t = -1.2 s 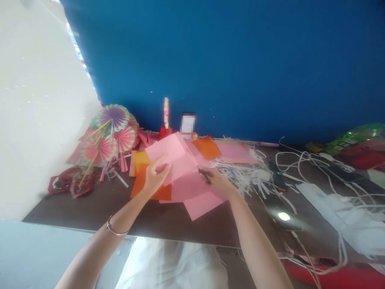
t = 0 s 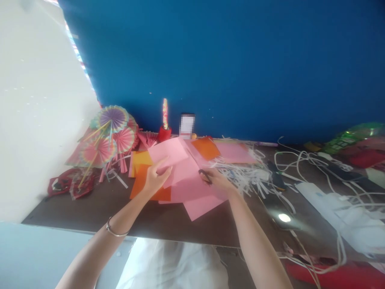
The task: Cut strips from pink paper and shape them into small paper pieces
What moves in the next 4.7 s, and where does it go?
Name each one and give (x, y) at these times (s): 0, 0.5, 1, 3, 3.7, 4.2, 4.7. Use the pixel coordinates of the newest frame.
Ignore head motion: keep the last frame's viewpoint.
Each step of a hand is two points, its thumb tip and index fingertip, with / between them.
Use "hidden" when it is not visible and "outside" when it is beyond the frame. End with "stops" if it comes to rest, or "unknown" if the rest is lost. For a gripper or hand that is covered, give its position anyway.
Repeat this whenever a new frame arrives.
pink paper sheet: (174, 161) (174, 159) (175, 161) (181, 167) stops
left hand: (170, 167)/(169, 157) (171, 167)/(168, 157) (172, 168)/(170, 158) (176, 176)/(178, 166) stops
right hand: (199, 174)/(206, 181) (200, 173)/(206, 179) (201, 174)/(208, 180) (202, 169)/(202, 177) (203, 170)/(199, 170) (204, 170)/(201, 174) unknown

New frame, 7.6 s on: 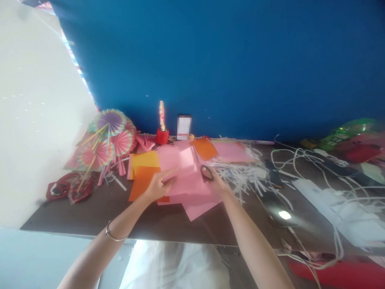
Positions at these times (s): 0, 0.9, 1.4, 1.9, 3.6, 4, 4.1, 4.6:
black-handled scissors: (202, 166) (202, 165) (201, 165) (201, 165) (196, 171) stops
pink paper sheet: (180, 169) (181, 169) (181, 169) (181, 169) (162, 156) (164, 157) stops
left hand: (176, 179)/(179, 169) (175, 179)/(177, 167) (175, 179)/(176, 166) (174, 178)/(175, 166) (159, 162)/(154, 153) (162, 163)/(157, 153) stops
right hand: (202, 170)/(200, 170) (201, 167)/(199, 173) (201, 167)/(200, 172) (200, 166)/(202, 174) (197, 171)/(201, 182) (196, 172)/(200, 182) (196, 172)/(200, 182) (199, 171)/(203, 180)

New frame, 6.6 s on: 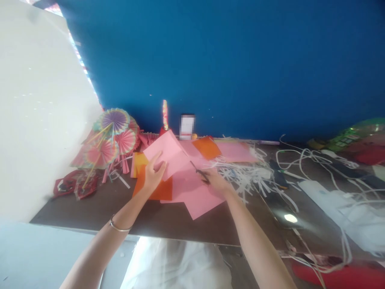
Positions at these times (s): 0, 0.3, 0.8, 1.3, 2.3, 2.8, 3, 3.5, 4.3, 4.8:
pink paper sheet: (168, 156) (170, 157) (171, 158) (173, 160) (177, 163) stops
left hand: (165, 162)/(161, 152) (167, 163)/(164, 153) (168, 164)/(164, 153) (170, 165)/(166, 154) (175, 170)/(171, 158) stops
right hand: (199, 171)/(198, 178) (199, 170)/(199, 177) (198, 171)/(202, 180) (199, 170)/(201, 178) (200, 170)/(202, 178) (201, 170)/(203, 179) (201, 169)/(204, 179) (201, 168)/(204, 179) (200, 169)/(206, 178) (200, 169)/(207, 178)

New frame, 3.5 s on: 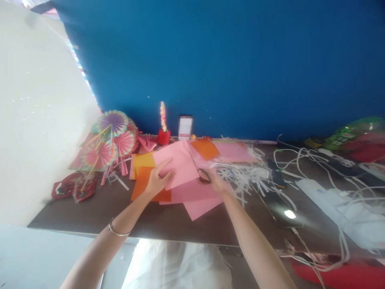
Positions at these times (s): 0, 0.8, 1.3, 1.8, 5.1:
left hand: (173, 171)/(169, 160) (173, 171)/(170, 160) (173, 171)/(170, 161) (173, 171)/(169, 160) (176, 178)/(177, 165)

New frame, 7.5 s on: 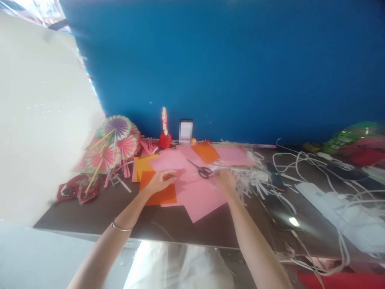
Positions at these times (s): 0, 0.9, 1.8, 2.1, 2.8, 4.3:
narrow pink paper strip: (196, 181) (191, 161) (188, 166) (189, 169) stops
left hand: (175, 179)/(177, 173) (179, 170)/(178, 164) (181, 170)/(184, 166) (183, 172)/(184, 167) (183, 172)/(185, 169) (182, 173)/(185, 170)
right hand: (216, 173)/(215, 175) (203, 164)/(203, 171) (195, 170)/(193, 164) (199, 172)/(196, 170) (198, 173)/(195, 169) (197, 175)/(193, 172)

